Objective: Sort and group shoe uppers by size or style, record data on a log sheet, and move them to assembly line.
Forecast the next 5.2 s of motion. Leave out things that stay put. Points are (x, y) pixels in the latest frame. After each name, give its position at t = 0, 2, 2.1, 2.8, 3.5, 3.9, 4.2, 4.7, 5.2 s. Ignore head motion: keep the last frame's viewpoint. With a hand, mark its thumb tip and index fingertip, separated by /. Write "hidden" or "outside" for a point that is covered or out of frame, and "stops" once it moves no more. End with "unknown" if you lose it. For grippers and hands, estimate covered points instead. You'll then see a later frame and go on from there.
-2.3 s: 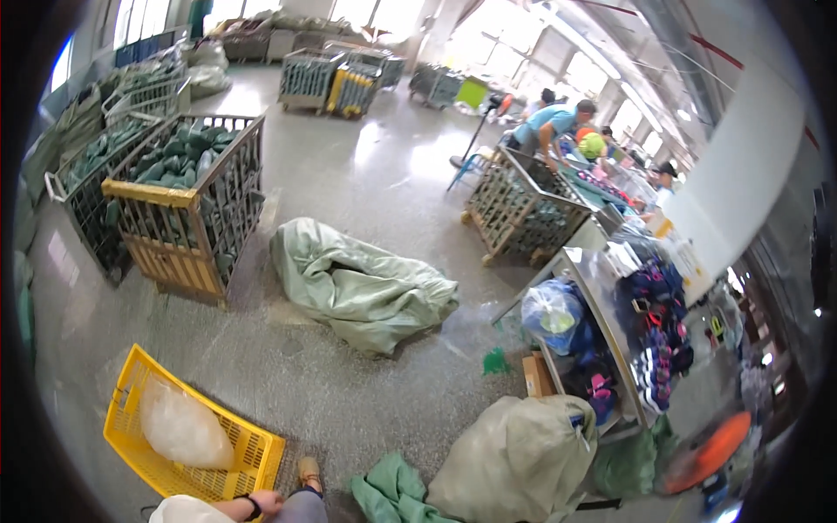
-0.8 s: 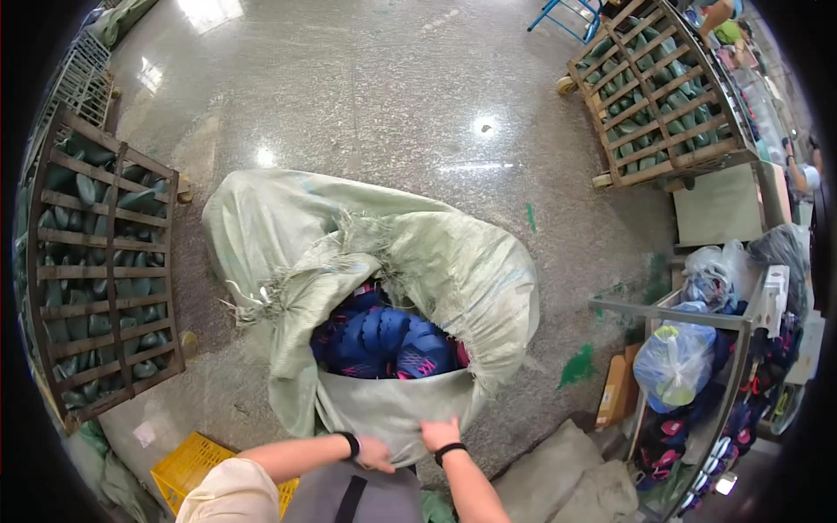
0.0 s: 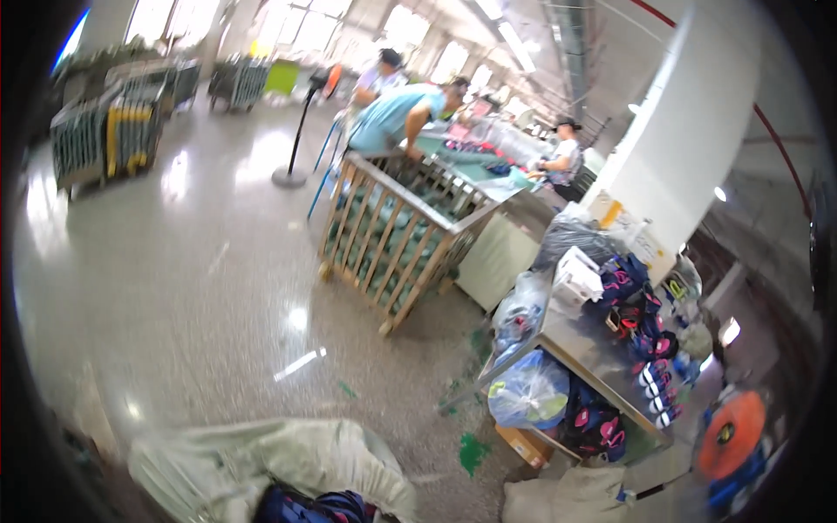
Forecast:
stack of navy and pink shoe uppers: (294, 507) (631, 282) (646, 283) (609, 305) (610, 300) (621, 298) (630, 295) stops
stack of navy and pink shoe uppers: (347, 510) (622, 348) (622, 357) (592, 370) (568, 378) (578, 381) (572, 390) (585, 379) (583, 373)
left hand: outside (673, 252)/(673, 251) (654, 274)/(656, 270) (610, 347)/(602, 322) (592, 320)/(595, 309) (605, 319)/(608, 314) (609, 332)/(614, 331) (608, 318)/(608, 312) (613, 315)/(608, 315)
right hand: outside (664, 376)/(659, 373) (666, 371)/(659, 368) (627, 371)/(625, 360) (611, 304)/(606, 296) (636, 327)/(635, 326) (640, 334)/(639, 332) (649, 332)/(647, 332) (632, 318)/(634, 314)

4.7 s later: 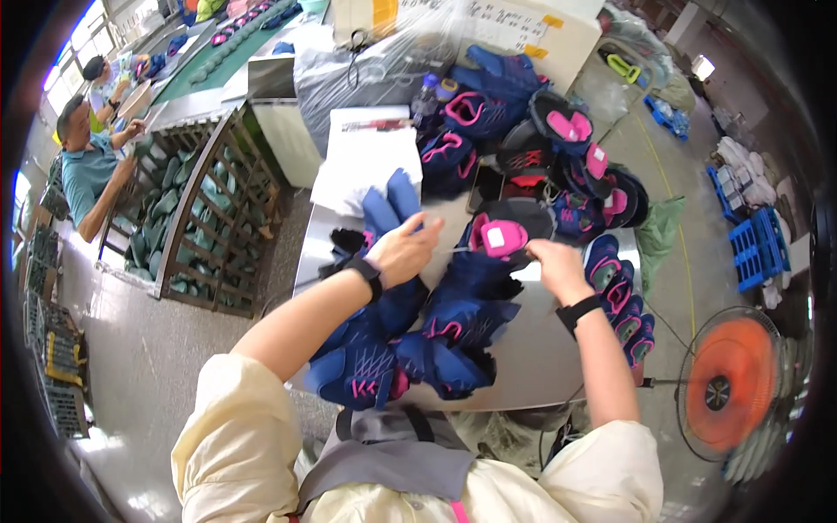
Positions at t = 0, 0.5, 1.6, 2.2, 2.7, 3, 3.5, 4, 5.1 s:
stack of navy and pink shoe uppers: (373, 320) (373, 320) (373, 320) (373, 320) (373, 320) (373, 320) (373, 320) (378, 307) (346, 297)
stack of navy and pink shoe uppers: (471, 301) (463, 288) (457, 280) (484, 301) (486, 307) (503, 295) (512, 293) (516, 274) (552, 262)
small black thread snips: hidden hidden hidden hidden (554, 245) (598, 264) (614, 244) hidden (453, 232)
white tie string: (458, 250) hidden hidden hidden hidden (554, 265) (570, 246) (468, 327) (412, 335)
left hand: (421, 262)/(419, 248) (439, 239)/(432, 240) (443, 239)/(437, 239) (515, 239)/(511, 245) (518, 279)/(520, 252) (528, 266)/(527, 253) (536, 267)/(545, 240) (392, 413)/(393, 387) (318, 349)/(312, 317)
right hand: (542, 255)/(537, 255) (477, 253)/(484, 237) (450, 267)/(453, 260) (517, 244)/(515, 253) (536, 245)/(535, 252) (573, 253)/(573, 268) (607, 234)/(600, 239) (571, 175)/(568, 182) (416, 238)/(441, 225)

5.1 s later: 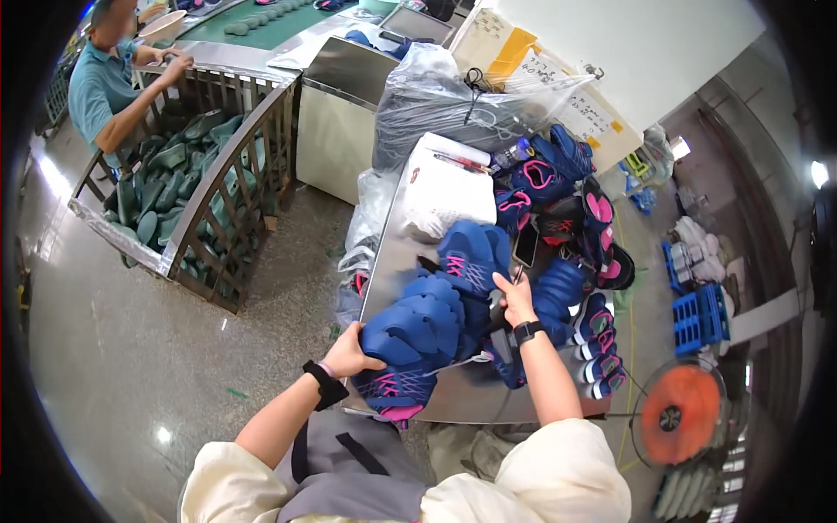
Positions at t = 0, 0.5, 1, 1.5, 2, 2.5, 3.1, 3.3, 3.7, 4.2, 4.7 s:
stack of navy and pink shoe uppers: (429, 320) (423, 317) (470, 293) (439, 92) (385, 2) (378, 51) stops
stack of navy and pink shoe uppers: (552, 307) (552, 307) (552, 307) (552, 307) (552, 307) (552, 307) (552, 307) (552, 307) (515, 325) (525, 343) (433, 344)
small black thread snips: (517, 276) hidden hidden hidden hidden hidden (518, 253) (446, 391) (450, 405) (456, 424) (512, 470)
white tie string: (477, 357) (477, 357) hidden hidden hidden hidden hidden (439, 355) (430, 336) (481, 401) (528, 439)
left hand: (381, 368)/(366, 334) (380, 355)/(376, 327) (398, 334)/(417, 309) (343, 131)/(372, 97) (356, 34)/(354, 15) (375, 21)/(384, 12) (446, 116)/(485, 124) (516, 215)/(547, 220) (567, 262)/(576, 268) (574, 292)/(571, 298) (421, 221)/(417, 236)
right hand: (488, 276)/(501, 267) (443, 330)/(502, 286) (485, 322)/(546, 309) (430, 115)/(506, 91) outside (401, 17)/(404, 17) (523, 245)/(504, 246) (447, 378)/(447, 377) (438, 360)/(440, 356) (469, 417)/(473, 412) (534, 468)/(517, 460)

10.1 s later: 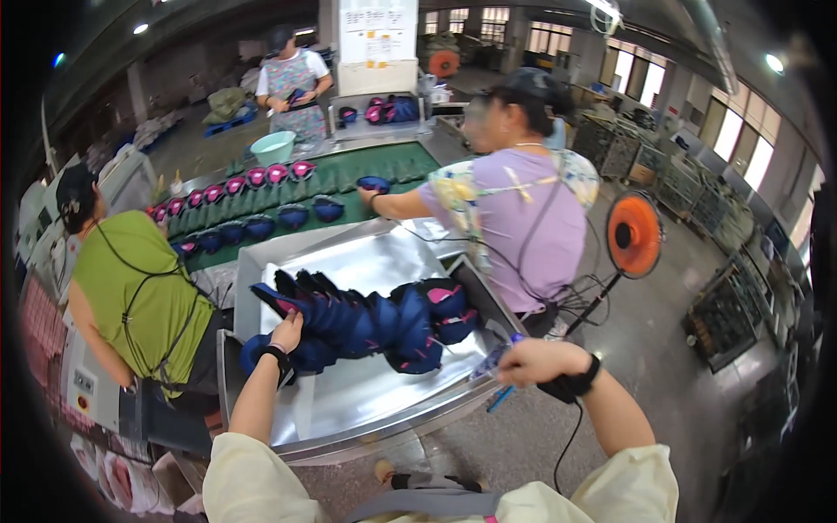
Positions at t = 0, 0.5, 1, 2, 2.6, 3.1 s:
stack of navy and pink shoe uppers: (353, 320) (367, 308) (367, 308) hidden hidden hidden
small black thread snips: hidden (664, 463) (693, 362) (696, 255) (660, 217) hidden
white tie string: (576, 430) (630, 475) (692, 394) (684, 237) (656, 219) (610, 175)
left hand: (304, 318)/(303, 313) (711, 455)/(709, 451) unknown
right hand: (507, 378)/(518, 379) (657, 470)/(656, 480) (690, 399)/(687, 408) (694, 250)/(692, 253) (658, 216)/(656, 219) (615, 175)/(613, 178)

